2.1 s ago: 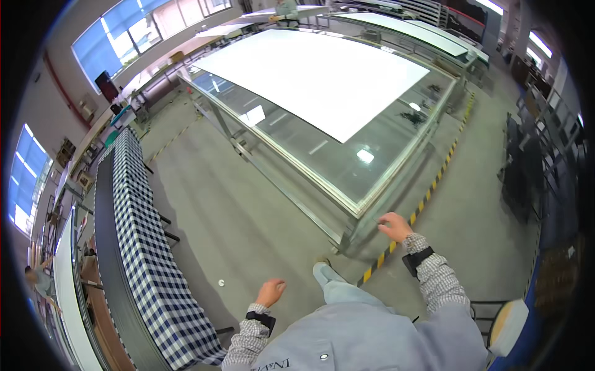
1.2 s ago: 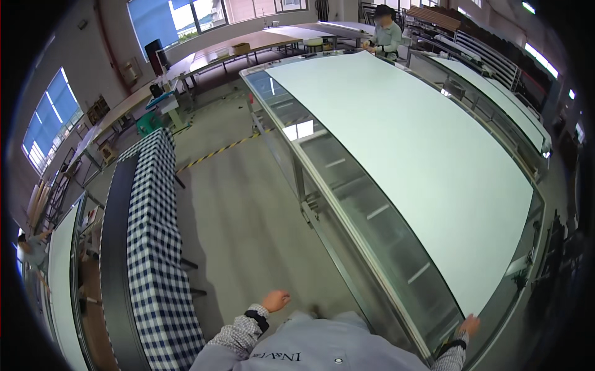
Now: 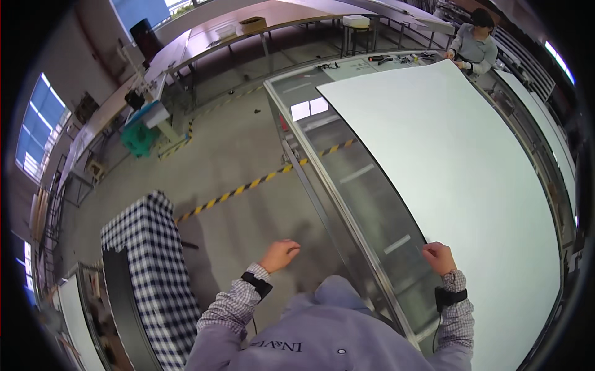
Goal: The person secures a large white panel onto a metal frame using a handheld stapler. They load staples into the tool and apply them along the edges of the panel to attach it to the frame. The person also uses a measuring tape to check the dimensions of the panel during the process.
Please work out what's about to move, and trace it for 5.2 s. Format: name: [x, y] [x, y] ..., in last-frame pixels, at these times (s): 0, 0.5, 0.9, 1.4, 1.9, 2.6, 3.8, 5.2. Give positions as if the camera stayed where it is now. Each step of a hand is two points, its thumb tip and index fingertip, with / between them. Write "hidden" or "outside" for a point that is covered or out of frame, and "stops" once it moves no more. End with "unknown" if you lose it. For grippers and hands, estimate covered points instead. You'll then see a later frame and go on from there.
black plier stapler: [379, 60] [379, 60] [379, 60] [379, 60] [381, 61] [326, 96] [327, 123] [331, 132]
short black strap: hidden hidden hidden hidden [319, 74] [308, 87] [334, 85] [308, 74]
left hand: [298, 251]/[298, 247] [293, 126]/[294, 124] [306, 81]/[308, 79] [317, 74]/[320, 72] [315, 76]/[315, 75] [303, 87]/[301, 87] [324, 85]/[326, 90] [304, 73]/[308, 73]
right hand: [425, 252]/[426, 248] [388, 136]/[389, 134] [374, 81]/[379, 82] [386, 73]/[391, 76] [387, 73]/[389, 76] [337, 110]/[340, 111] [338, 119]/[341, 120] [308, 74]/[309, 75]

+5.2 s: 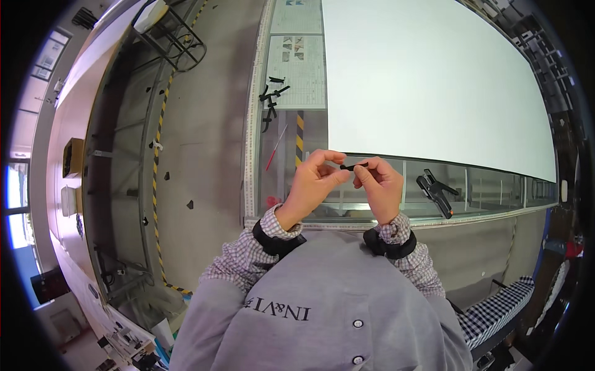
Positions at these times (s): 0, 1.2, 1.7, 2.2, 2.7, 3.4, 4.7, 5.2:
large white sheet with black edging: [432, 83] [432, 83] [432, 83] [432, 83] [432, 83] [432, 83] [427, 96] [429, 102]
short black strap: [352, 167] [358, 176] [358, 176] [359, 178] [347, 174] [331, 147] [344, 148] [339, 150]
left hand: [344, 172]/[343, 163] [348, 173]/[357, 173] [353, 175]/[359, 171] [352, 178]/[357, 176] [345, 176]/[348, 177] [325, 147]/[324, 154] [334, 144]/[334, 148] [334, 146]/[335, 150]
right hand: [356, 170]/[357, 167] [368, 170]/[369, 177] [364, 177]/[365, 167] [363, 178]/[365, 171] [353, 177]/[354, 177] [358, 167]/[355, 167] [362, 147]/[356, 151] [347, 150]/[341, 155]

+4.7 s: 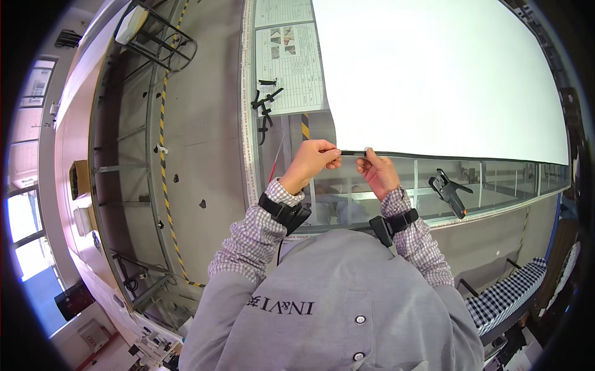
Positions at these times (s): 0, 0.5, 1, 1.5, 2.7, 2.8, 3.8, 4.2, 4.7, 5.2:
black plier stapler: [449, 193] [449, 193] [449, 193] [449, 193] [394, 204] [387, 202] [357, 189] [357, 188] [358, 190] [352, 189]
large white sheet with black edging: [437, 79] [446, 89] [442, 88] [450, 90] [446, 94] [444, 94] [426, 86] [425, 85] [422, 87] [419, 86]
right hand: [370, 149]/[364, 154] [354, 154]/[347, 160] [354, 154]/[348, 158] [349, 153]/[345, 161] [399, 223]/[386, 209] [388, 223]/[378, 210] [347, 202]/[352, 195] [347, 201]/[352, 195] [348, 200]/[352, 198] [343, 199]/[346, 197]

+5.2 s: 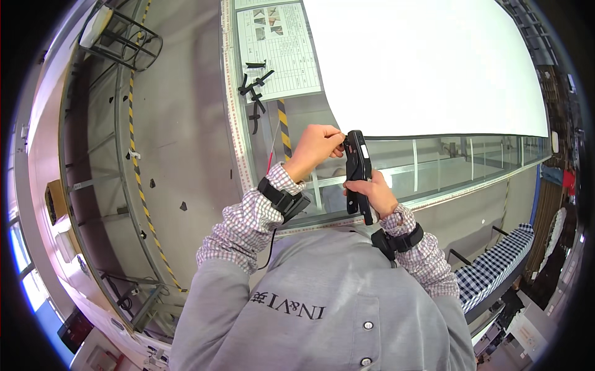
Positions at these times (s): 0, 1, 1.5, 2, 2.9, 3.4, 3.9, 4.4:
black plier stapler: [359, 173] [404, 193] [422, 196] [445, 171] [446, 161] [441, 162] [503, 163] [497, 154]
large white sheet with black edging: [423, 67] [442, 50] [444, 56] [449, 68] [452, 72] [465, 73] [482, 78] [487, 86]
short black strap: hidden [380, 85] [327, 145] stops
left hand: [342, 136]/[344, 143] [373, 98]/[381, 101] [385, 122]/[378, 118] [413, 134]/[412, 138] [416, 133]/[417, 139] [417, 133]/[415, 141] [461, 137]/[458, 139] [475, 133]/[475, 138]
right hand: [351, 184]/[352, 182] [393, 200]/[389, 193] [413, 199]/[405, 195] [430, 173]/[426, 173] [429, 167]/[426, 167] [424, 166]/[423, 168] [491, 162]/[487, 163] [483, 157]/[480, 158]

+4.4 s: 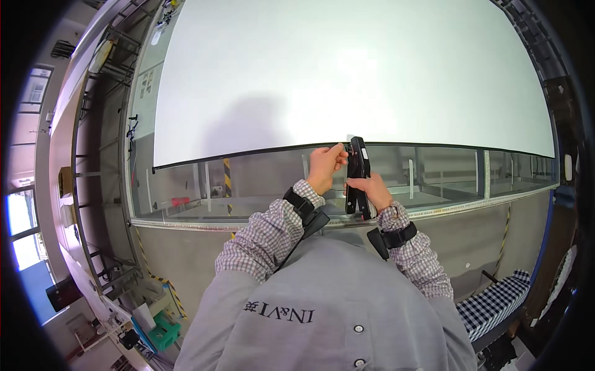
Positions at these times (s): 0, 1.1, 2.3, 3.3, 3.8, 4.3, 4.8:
black plier stapler: [358, 174] [497, 185] [500, 168] [537, 180] [541, 171] [539, 170] [551, 173]
large white sheet with black edging: [349, 70] [440, 81] [441, 85] [495, 97] [501, 102] [501, 102] [519, 103]
left hand: [342, 145]/[344, 152] [435, 149]/[435, 149] [461, 145]/[463, 152] [479, 148]/[474, 146] [508, 150]/[508, 154] stops
right hand: [349, 180]/[350, 181] [472, 186]/[469, 186] [472, 176]/[470, 175] [521, 180]/[516, 181] [516, 172]/[513, 173] [512, 172]/[510, 173] [526, 173]/[522, 172]

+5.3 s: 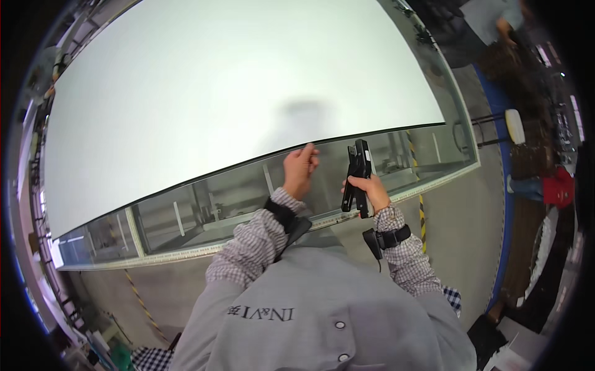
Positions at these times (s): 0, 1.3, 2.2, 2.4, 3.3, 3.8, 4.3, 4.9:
black plier stapler: [359, 174] [419, 155] [460, 126] stops
large white sheet with black edging: [237, 88] [278, 57] [342, 30] [331, 27] [307, 15] [307, 22] [343, 30] [343, 30]
short black strap: hidden hidden [438, 53] hidden hidden hidden hidden [427, 142]
left hand: [311, 145]/[315, 153] [326, 146]/[327, 153] [372, 147]/[374, 151] [373, 144]/[374, 150] [372, 137]/[375, 143] [371, 136]/[373, 141] [425, 129]/[420, 119] [430, 149]/[427, 144]
right hand: [351, 177]/[348, 180] [404, 163]/[408, 162] [441, 59]/[440, 58] [429, 49]/[429, 47] [427, 55]/[426, 56] [436, 60]/[435, 61] [428, 135]/[429, 133] [435, 147]/[435, 140]

